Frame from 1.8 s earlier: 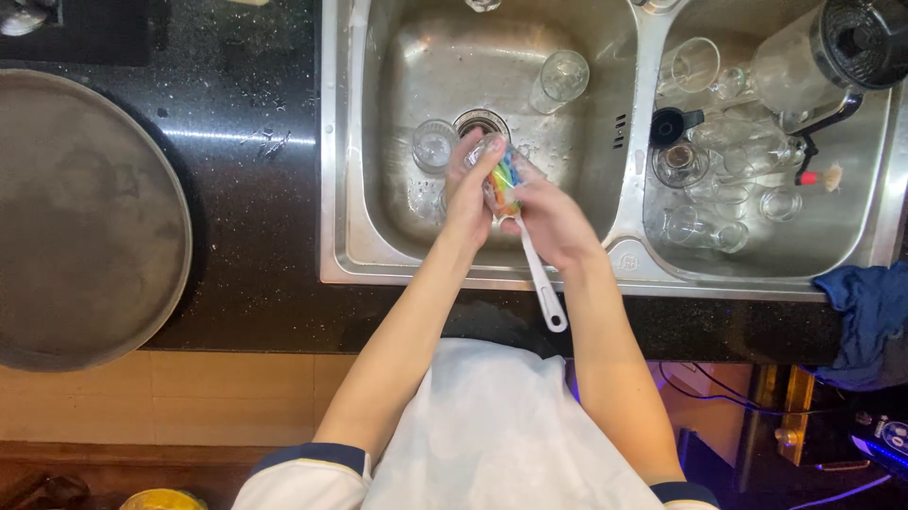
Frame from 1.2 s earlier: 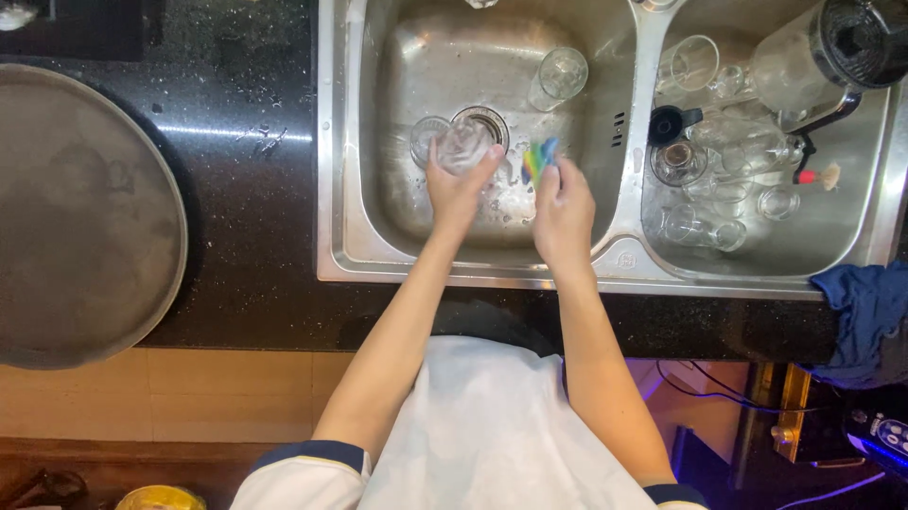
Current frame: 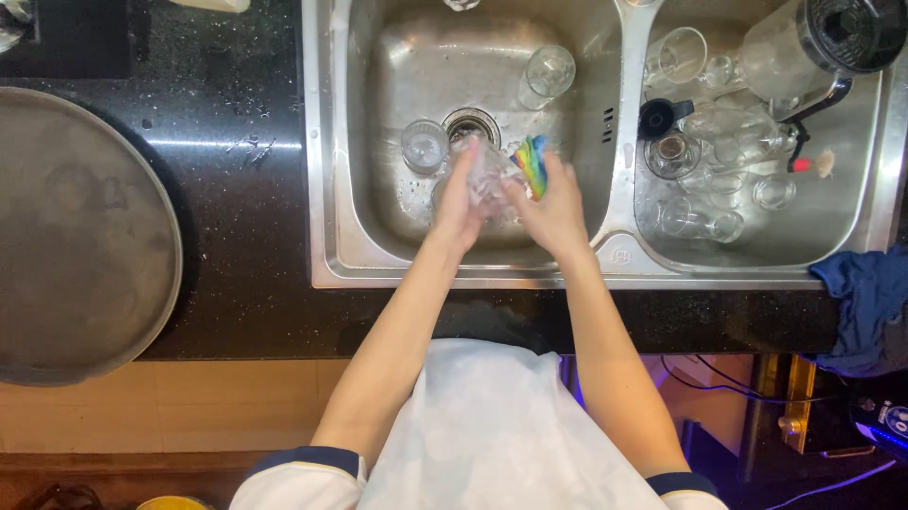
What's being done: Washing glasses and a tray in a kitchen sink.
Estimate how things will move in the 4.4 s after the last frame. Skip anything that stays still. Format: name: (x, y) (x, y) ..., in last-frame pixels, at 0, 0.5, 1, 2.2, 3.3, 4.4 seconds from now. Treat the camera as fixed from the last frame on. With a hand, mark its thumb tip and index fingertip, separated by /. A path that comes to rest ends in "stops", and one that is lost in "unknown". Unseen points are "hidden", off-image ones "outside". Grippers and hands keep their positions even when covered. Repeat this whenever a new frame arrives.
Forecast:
short clear glass: (487, 178) (526, 171) (513, 174) stops
rainbow sponge brush with white handle: (533, 173) (551, 159) (540, 165) (591, 192) (463, 147) (402, 110)
tall clear glass: (732, 125) (732, 125) (732, 125) (718, 129) (536, 112) (459, 82)
chrome flexible faucet spray head: (461, 4) (461, 4) (461, 4) hidden hidden (475, 44)
left hand: (471, 146)/(495, 154) (511, 184)/(513, 187) (514, 189)/(509, 197) (598, 201)/(603, 205) (478, 103)/(481, 115) (426, 52)/(446, 58)
right hand: (508, 185)/(536, 150) (541, 178)/(539, 168) (535, 185)/(534, 194) (695, 152)/(691, 146) (545, 155)/(565, 105) (502, 54)/(479, 13)

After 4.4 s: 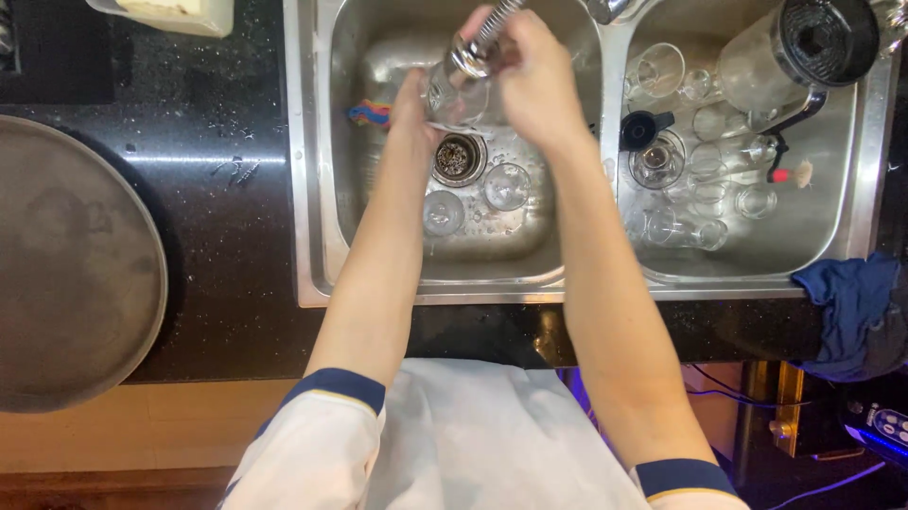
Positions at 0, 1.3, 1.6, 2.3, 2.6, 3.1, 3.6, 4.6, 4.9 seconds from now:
rainbow sponge brush with white handle: (397, 122) (407, 127) (408, 129) (404, 121) (408, 121) (403, 123) (399, 132) (435, 156) (422, 143)
tall clear glass: (454, 96) (455, 98) (455, 100) (455, 100) (441, 97) (431, 92) (425, 97) (479, 139) (503, 163)
left hand: (420, 66)/(440, 71) (424, 75)/(446, 76) (424, 77)/(444, 80) (415, 71)/(433, 79) (428, 72)/(427, 86) (446, 83)/(422, 103) (453, 98)/(419, 108) (443, 128)/(466, 136) (433, 140)/(442, 134)
right hand: (497, 70)/(473, 31) outside/(618, 9) outside/(606, 4) outside/(598, 6) (512, 77)/(517, 61) (511, 126)/(515, 120) (478, 144)/(492, 133) (488, 172)/(527, 136) (497, 179)/(537, 137)

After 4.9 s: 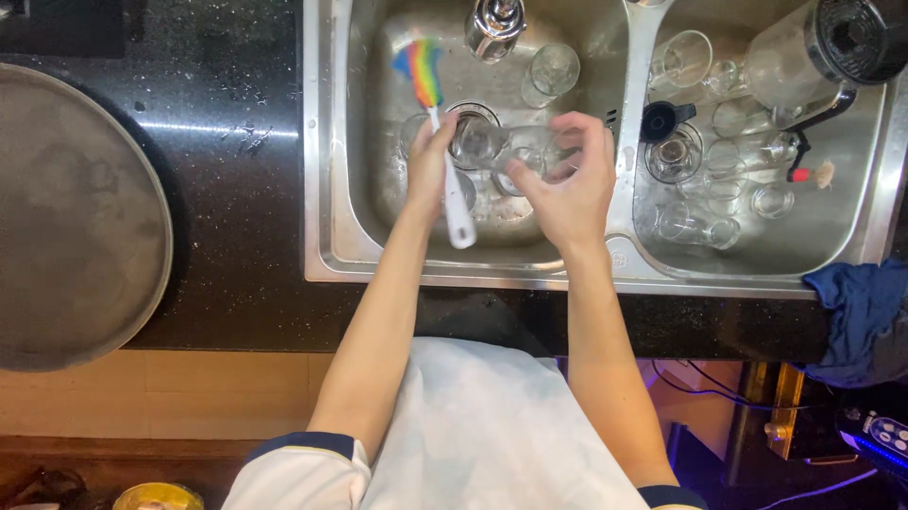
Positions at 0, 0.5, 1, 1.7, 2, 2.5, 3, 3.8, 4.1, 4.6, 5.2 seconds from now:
rainbow sponge brush with white handle: (437, 125) (434, 163) (451, 175) (602, 150) (530, 207) (467, 228) (468, 212) (474, 192) (517, 186) (479, 157) (473, 173)
tall clear glass: (522, 147) (488, 179) (493, 210) (463, 190) (452, 187) (442, 162) (449, 177) (459, 174) (445, 150) (433, 125) (438, 117)
left hand: (449, 122)/(458, 117) (461, 159)/(468, 167) (468, 162)/(476, 191) (440, 153)/(440, 177) (425, 127)/(425, 156) (428, 116)/(423, 118) (419, 122)/(425, 121) (442, 124)/(440, 131) (413, 103)/(412, 111) (420, 92)/(431, 99) (435, 78)/(442, 99)
right hand: (514, 164)/(558, 124) (514, 154)/(518, 137) (472, 123)/(455, 144) (616, 100)/(594, 96) (510, 193)/(508, 192) (467, 232)/(469, 186) (497, 263)/(488, 238) (507, 226)/(495, 214) (563, 226)/(551, 209) (516, 192)/(503, 177) (500, 215)/(486, 194)

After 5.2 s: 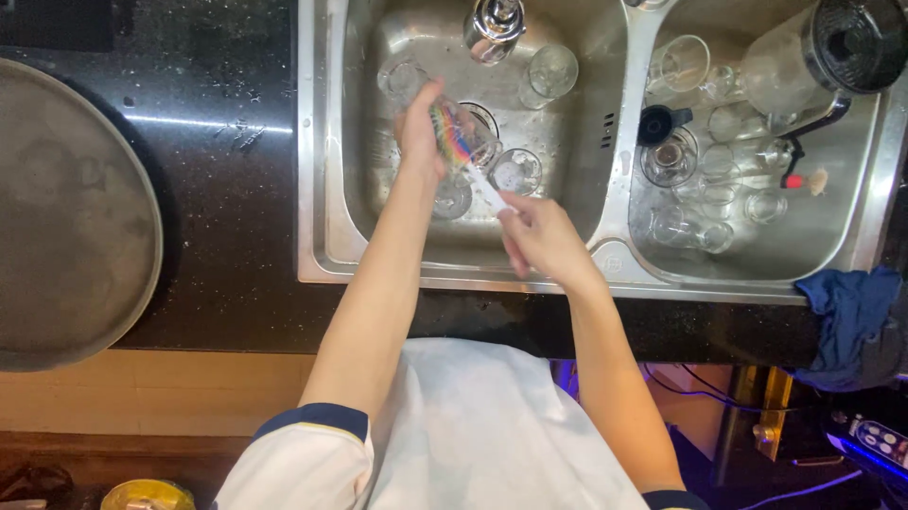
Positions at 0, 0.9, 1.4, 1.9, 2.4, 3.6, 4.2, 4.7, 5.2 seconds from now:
rainbow sponge brush with white handle: (475, 176) (489, 213) (480, 189) (498, 241) (515, 232) (504, 149) (549, 162) (571, 148) (563, 160)
tall clear glass: (440, 118) (450, 123) (453, 126) (443, 139) (458, 135) (513, 152) (506, 148) (530, 175) (519, 166)
left hand: (437, 78)/(444, 100) (449, 90)/(459, 100) (459, 95)/(459, 98) (430, 99)/(440, 89) (444, 84)/(446, 91) (503, 191)/(520, 189) (451, 176)/(512, 197) (544, 208)/(537, 211) (506, 169)/(541, 194)
right hand: (502, 217)/(488, 196) (458, 187)/(472, 148) (467, 195)/(473, 157) (476, 188)/(467, 176) (474, 220)/(471, 184) (516, 152)/(522, 130) (592, 80)/(572, 68) (571, 67)/(583, 90) (577, 75)/(576, 91)

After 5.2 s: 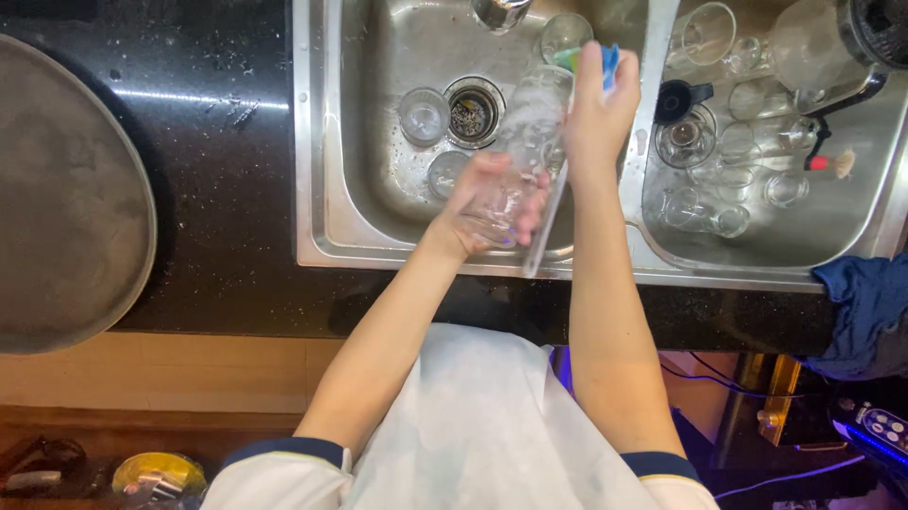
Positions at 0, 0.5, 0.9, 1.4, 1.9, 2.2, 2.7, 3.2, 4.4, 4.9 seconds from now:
rainbow sponge brush with white handle: (572, 144) (569, 145) (570, 140) (580, 131) (485, 133) (540, 123) (596, 79) (537, 176) (509, 235) (705, 105)
tall clear glass: (522, 153) (522, 148) (519, 165) (539, 165) (494, 109) (510, 144) (551, 181) (507, 133) (469, 144) (414, 63)
left hand: (507, 157)/(546, 184) (493, 164)/(543, 179) (536, 176)/(534, 187) (551, 190)/(553, 190) (478, 123)/(507, 129) (486, 125)/(531, 154) (568, 176)/(563, 187) (507, 118)/(531, 123) (513, 150)/(486, 119) (468, 77)/(430, 54)
right hand: (591, 49)/(589, 67) (596, 46)/(587, 61) (574, 47)/(584, 65) (587, 31)/(594, 42) (483, 134)/(467, 109) (529, 94)/(548, 47) (584, 59)/(587, 74) (528, 169)/(527, 115) (543, 165)/(506, 163) (698, 108)/(722, 85)

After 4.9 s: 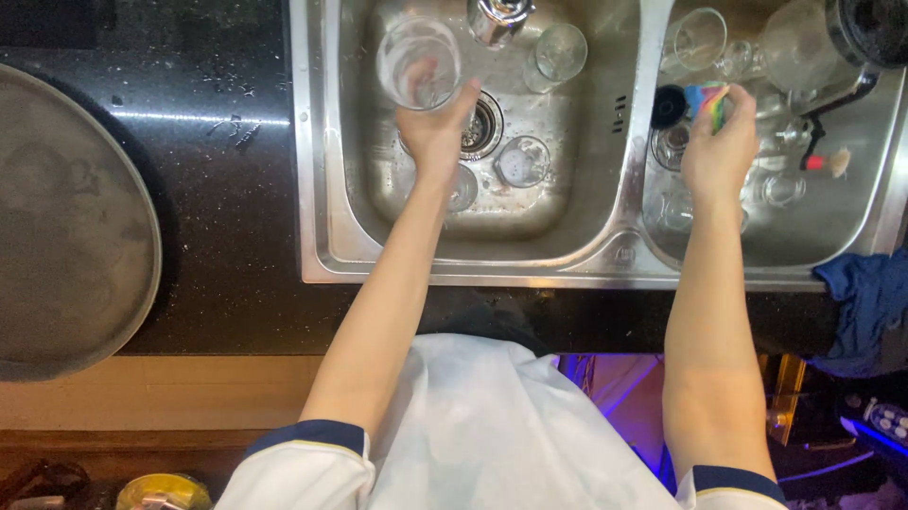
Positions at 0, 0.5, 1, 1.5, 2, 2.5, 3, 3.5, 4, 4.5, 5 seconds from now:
rainbow sponge brush with white handle: (708, 108) (669, 7) (672, 113) (674, 205) stops
tall clear glass: (423, 74) (436, 16) (461, 42) (450, 35) stops
chrome flexible faucet spray head: (498, 18) (498, 18) (498, 18) (498, 18) (544, 28) (556, 97) (555, 87) stops
left hand: (476, 86)/(438, 65) (479, 33)/(436, 12) (480, 66)/(443, 14) (440, 75)/(411, 14) (510, 22)/outside (591, 120)/(571, 74) (507, 106)/(501, 92) (550, 110)/(530, 92) (506, 87)/(534, 79) (554, 100)/(539, 103) (531, 112)/(518, 75)
right hand: (702, 111)/(725, 89) outside outside (505, 45)/(501, 14) (522, 69)/(502, 52) (560, 76)/(538, 66) (542, 89)/(511, 66) (493, 121)/(497, 108) (521, 120)/(503, 108) (503, 121)/(504, 110) (527, 93)/(547, 82)

